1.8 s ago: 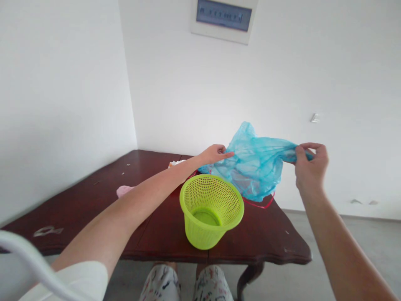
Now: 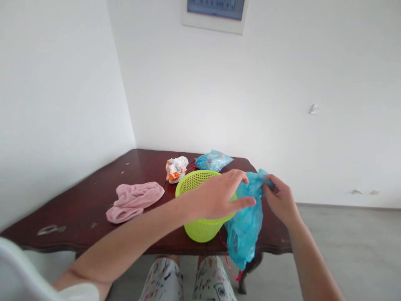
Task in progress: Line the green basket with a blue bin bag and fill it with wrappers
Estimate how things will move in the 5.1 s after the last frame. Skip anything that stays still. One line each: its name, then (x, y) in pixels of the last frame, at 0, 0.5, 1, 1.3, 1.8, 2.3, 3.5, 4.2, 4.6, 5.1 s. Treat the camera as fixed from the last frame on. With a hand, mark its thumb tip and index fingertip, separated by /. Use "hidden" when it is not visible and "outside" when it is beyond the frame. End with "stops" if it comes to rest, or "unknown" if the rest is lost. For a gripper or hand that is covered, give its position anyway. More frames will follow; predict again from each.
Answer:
blue drawstring bin bag: (246, 217) (253, 220) (261, 223) (244, 199) (239, 190) (224, 169) stops
blue drawstring bin bag: (214, 161) (214, 161) (214, 161) (214, 161) (214, 161) (214, 161) (210, 162) (210, 158) (208, 159) (202, 160)

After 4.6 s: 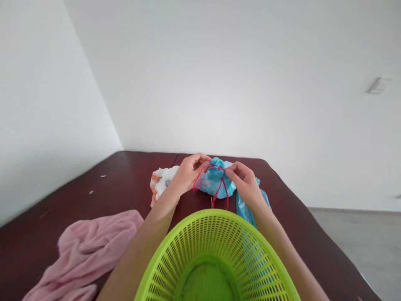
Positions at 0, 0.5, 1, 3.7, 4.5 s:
blue drawstring bin bag: (216, 178) (206, 183) (212, 186) (221, 198) (215, 187)
left hand: (213, 163)/(212, 163) (198, 149)/(195, 150) (216, 164)/(214, 162) (209, 194)/(219, 186) (192, 151)/(178, 132)
right hand: (224, 169)/(230, 177) (224, 173)/(223, 174) (223, 169)/(226, 177) (244, 160)/(247, 170) (237, 174)/(240, 173)

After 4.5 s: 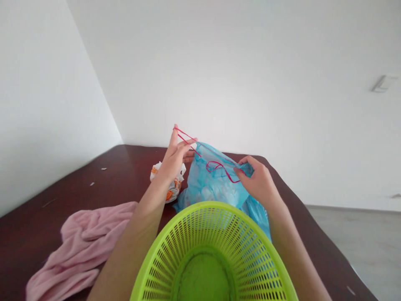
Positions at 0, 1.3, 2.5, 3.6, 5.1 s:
blue drawstring bin bag: (214, 181) (223, 177) (224, 182) (218, 184) (213, 191)
crumpled white and orange wrapper: hidden (225, 185) (225, 185) (225, 185) (214, 185)
left hand: (192, 145)/(179, 126) (175, 152)/(180, 155) (176, 170)/(196, 162) (216, 180)/(208, 190) (212, 184)/(206, 191)
right hand: (236, 169)/(239, 168) (280, 162)/(292, 163) (277, 170)/(274, 165) (228, 191)/(232, 168) (211, 195)/(219, 176)

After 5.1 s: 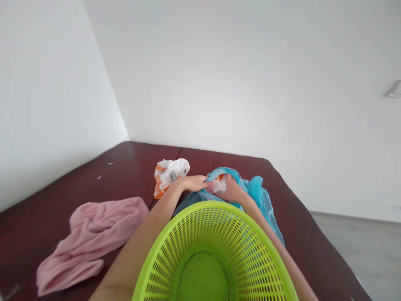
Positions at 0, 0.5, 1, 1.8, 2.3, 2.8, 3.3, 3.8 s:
blue drawstring bin bag: (216, 191) (212, 191) (226, 193) (211, 195) (211, 195) (211, 195) (211, 195) (220, 191)
crumpled white and orange wrapper: (217, 185) (226, 181) (253, 161) (206, 156) (222, 168) (235, 169) (201, 157) (198, 169)
left hand: (215, 184)/(209, 190) (206, 187)/(212, 179) (209, 193)/(216, 177) (206, 155)/(203, 144) (228, 169)/(229, 162) (239, 198)/(234, 151) (199, 165)/(202, 146) (198, 181)/(200, 157)
right hand: (214, 195)/(222, 176) (229, 178)/(228, 175) (258, 157)/(257, 154) (211, 175)/(227, 150) (215, 177)/(235, 149) (236, 164)/(240, 168) (230, 186)/(236, 169) (239, 184)/(234, 180)

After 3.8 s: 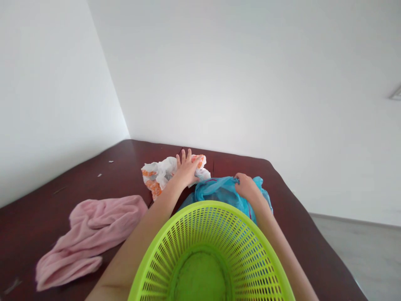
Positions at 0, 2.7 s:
blue drawstring bin bag: (219, 191) (240, 181)
crumpled white and orange wrapper: (198, 169) (193, 162)
left hand: (198, 181)/(201, 157) (214, 152)/(209, 162)
right hand: (239, 184)/(234, 181) (245, 162)/(241, 152)

